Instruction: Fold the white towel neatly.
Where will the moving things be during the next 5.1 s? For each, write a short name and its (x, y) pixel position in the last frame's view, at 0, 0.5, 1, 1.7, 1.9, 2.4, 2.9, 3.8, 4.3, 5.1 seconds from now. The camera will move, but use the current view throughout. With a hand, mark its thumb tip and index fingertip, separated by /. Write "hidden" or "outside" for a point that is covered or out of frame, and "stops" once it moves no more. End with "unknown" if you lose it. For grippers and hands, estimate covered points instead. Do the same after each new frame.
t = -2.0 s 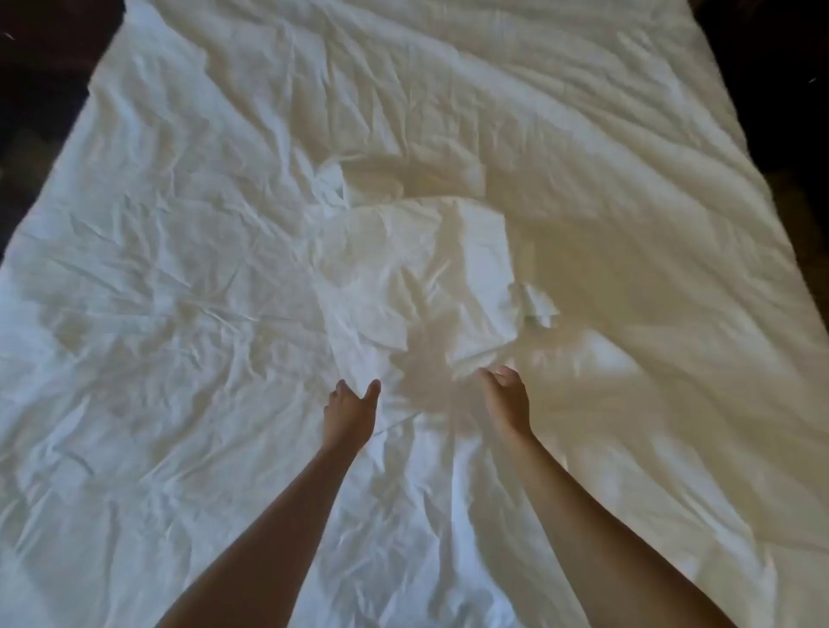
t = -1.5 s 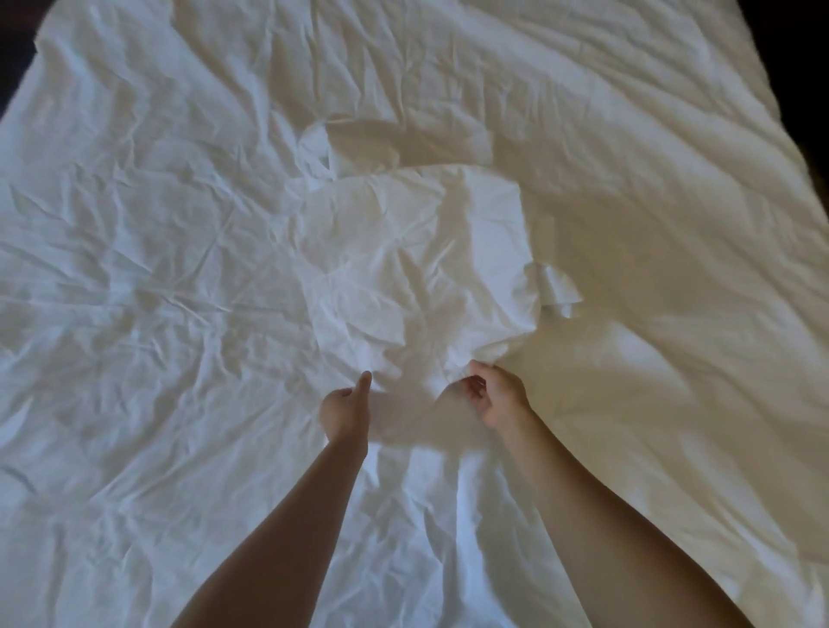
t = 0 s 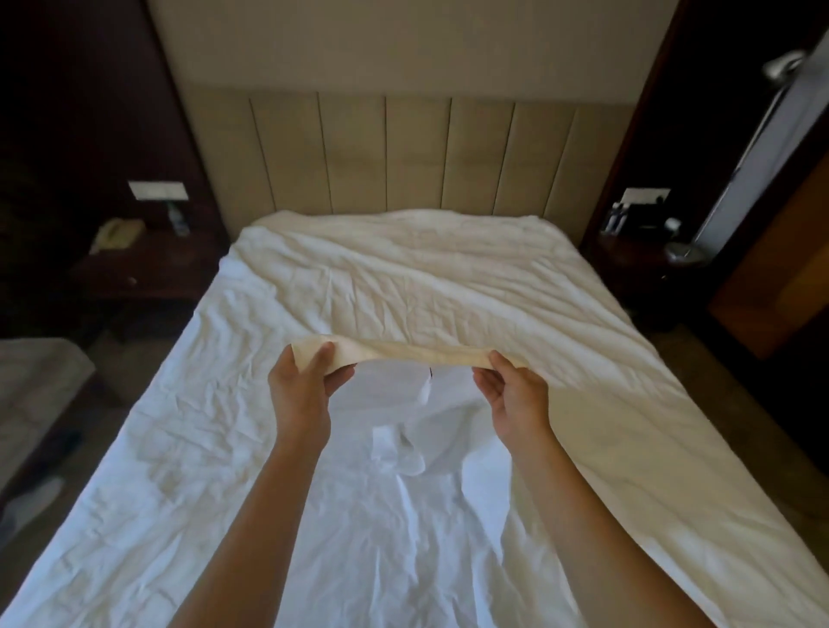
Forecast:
white towel: (412, 427) (458, 451) (537, 483) (486, 449) (496, 461) (483, 527) outside outside outside (389, 607)
left hand: (330, 345)/(327, 344) (484, 316)/(464, 280) (600, 269)/(576, 319) (449, 161)/(415, 237) (429, 181)/(394, 242) (304, 359)/(275, 423) outside (256, 520)/(233, 551) (339, 496)/(335, 496) (513, 509)/(511, 500)
right hand: (488, 355)/(489, 360) (537, 301)/(540, 304) (637, 309)/(640, 281) (623, 344)/(654, 382) (648, 348)/(670, 382) (703, 408)/(746, 449) outside (504, 509)/(538, 546) (453, 480)/(460, 480) (580, 615)/(584, 627)

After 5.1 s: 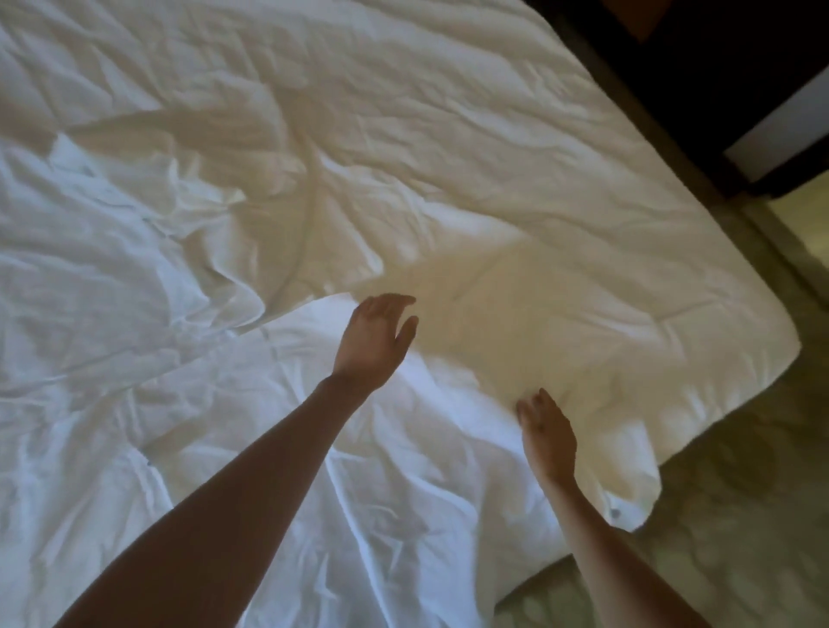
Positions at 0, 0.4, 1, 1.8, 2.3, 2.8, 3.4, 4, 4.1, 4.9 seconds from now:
white towel: (285, 499) (325, 474) (375, 454) (443, 388) (438, 394) (376, 440) (376, 440) (363, 471) (351, 471) (234, 490)
left hand: (414, 317)/(409, 304) (488, 359)/(483, 337) (516, 317)/(490, 322) (556, 257)/(555, 228) (592, 322)/(574, 300) (498, 356)/(479, 330) (220, 581)/(191, 552) (120, 614)/(140, 611) (117, 607)/(139, 617) outside
right hand: (522, 399)/(525, 403) (534, 407)/(536, 411) (565, 385)/(566, 397) (631, 338)/(631, 341) (681, 358)/(670, 374) (555, 376)/(559, 353) (302, 510)/(311, 466) (94, 491)/(93, 440) (85, 471)/(85, 423) outside

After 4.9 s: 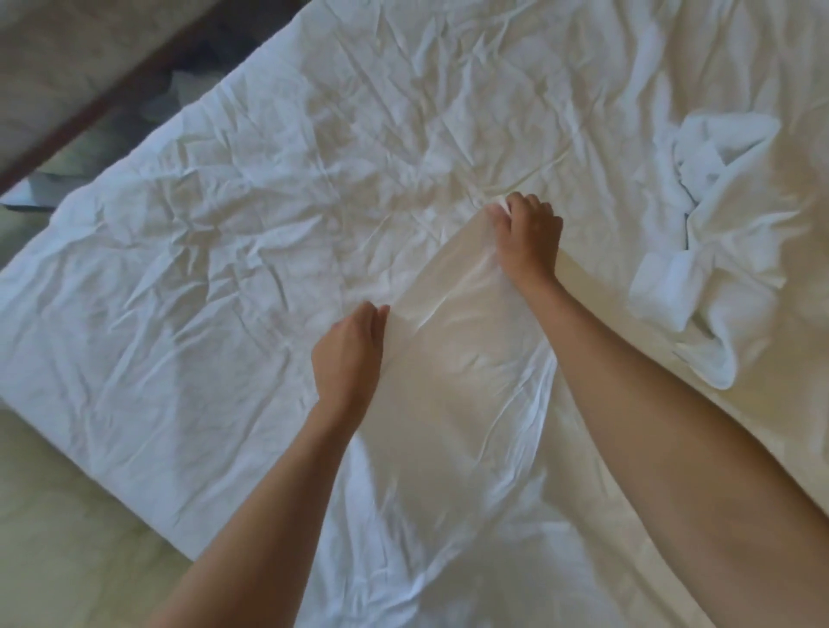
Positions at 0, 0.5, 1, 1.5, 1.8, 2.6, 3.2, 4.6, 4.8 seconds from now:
white towel: (544, 479) (549, 510) (516, 550) (526, 563) (526, 563) (532, 478) (547, 498) outside (646, 625)
left hand: (378, 307)/(369, 337) (321, 408)/(309, 444) (291, 389)/(270, 419) (296, 408)/(293, 403) (385, 312)/(377, 314) (449, 241)/(439, 268) (454, 242)/(435, 210) outside outside
right hand: (495, 205)/(506, 212) (402, 352)/(418, 324) (377, 365)/(402, 329) (443, 437)/(469, 405) (482, 382)/(519, 354) (546, 274)/(551, 271) (544, 288)/(550, 265) outside outside

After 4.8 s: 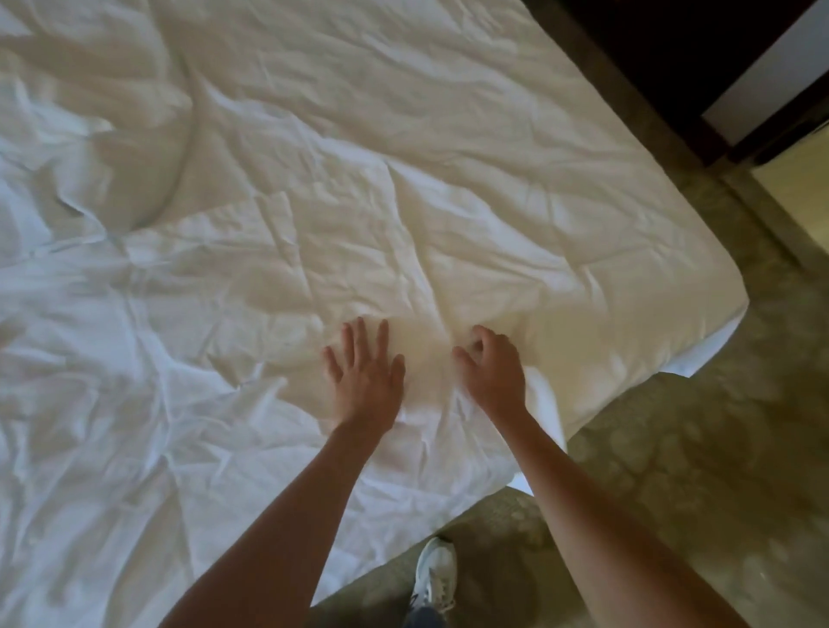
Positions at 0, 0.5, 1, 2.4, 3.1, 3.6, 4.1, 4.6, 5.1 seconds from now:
white towel: (220, 414) (228, 416) (107, 475) (53, 506) (127, 453) (91, 481) (80, 492) (79, 507) (89, 509)
left hand: (398, 354)/(381, 322) (378, 329)/(380, 309) (208, 297)/(229, 319) outside outside outside outside outside outside
right hand: (455, 351)/(473, 334) (433, 340)/(441, 362) (245, 381)/(202, 391) outside outside outside outside outside outside

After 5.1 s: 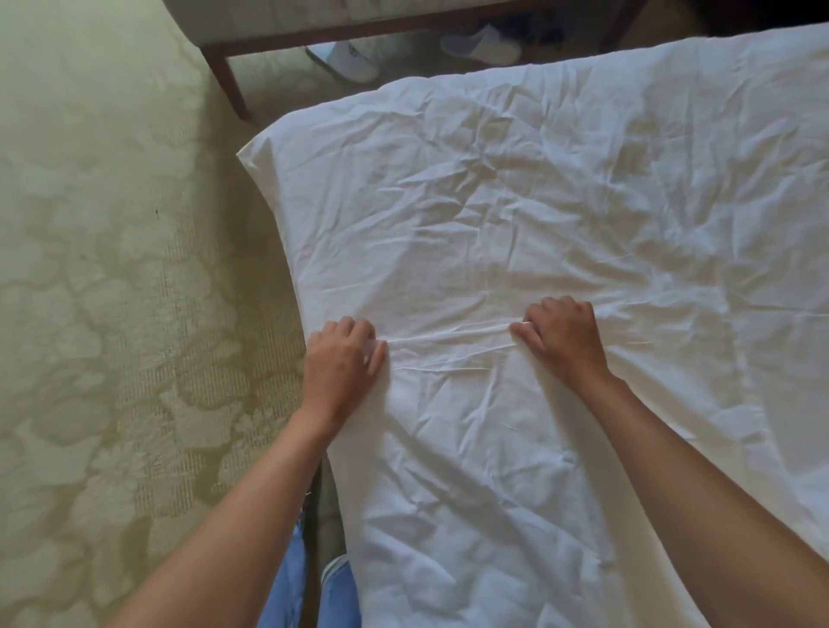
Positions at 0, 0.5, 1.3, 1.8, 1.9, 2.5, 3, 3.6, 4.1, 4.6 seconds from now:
white towel: (512, 486) (544, 469) (555, 449) (577, 473) (575, 470) (619, 445) (628, 389) (645, 391) (658, 407) (575, 443)
left hand: (379, 341)/(364, 346) (495, 337)/(479, 339) (516, 323)/(510, 318) (633, 322)/(615, 290) (656, 328)/(647, 284) (764, 360)/(727, 345) (779, 273)/(784, 254) (824, 276)/(806, 268) outside/(787, 279) (619, 367)/(580, 364)
right hand: (517, 322)/(535, 331) (630, 302)/(652, 316) (692, 326)/(735, 326) (734, 371)/(744, 385) (731, 373)/(740, 385) (778, 441)/(772, 457) (824, 368)/outside outside outside (679, 522)/(652, 536)

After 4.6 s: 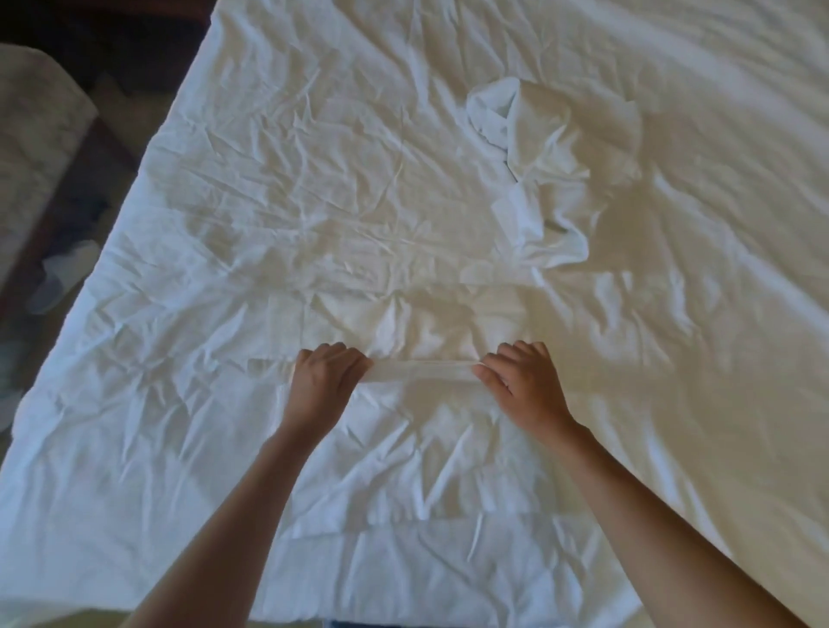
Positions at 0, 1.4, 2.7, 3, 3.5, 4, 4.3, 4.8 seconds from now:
white towel: (408, 408) (408, 430) (421, 429) (422, 429) (409, 429) (409, 429) (411, 424) (412, 423)
left hand: (359, 355)/(353, 374) (440, 528)/(438, 520) (414, 334)/(385, 338) (361, 329)/(346, 324) (293, 341)/(288, 377) (306, 339)/(315, 354) (305, 333)/(310, 350) (304, 344)/(274, 329)
right hand: (480, 359)/(491, 375) (555, 507)/(553, 513) (522, 335)/(519, 344) (501, 334)/(495, 340) (500, 338)/(500, 334) (512, 331)/(507, 330) (521, 331)/(517, 344) (510, 341)/(527, 318)

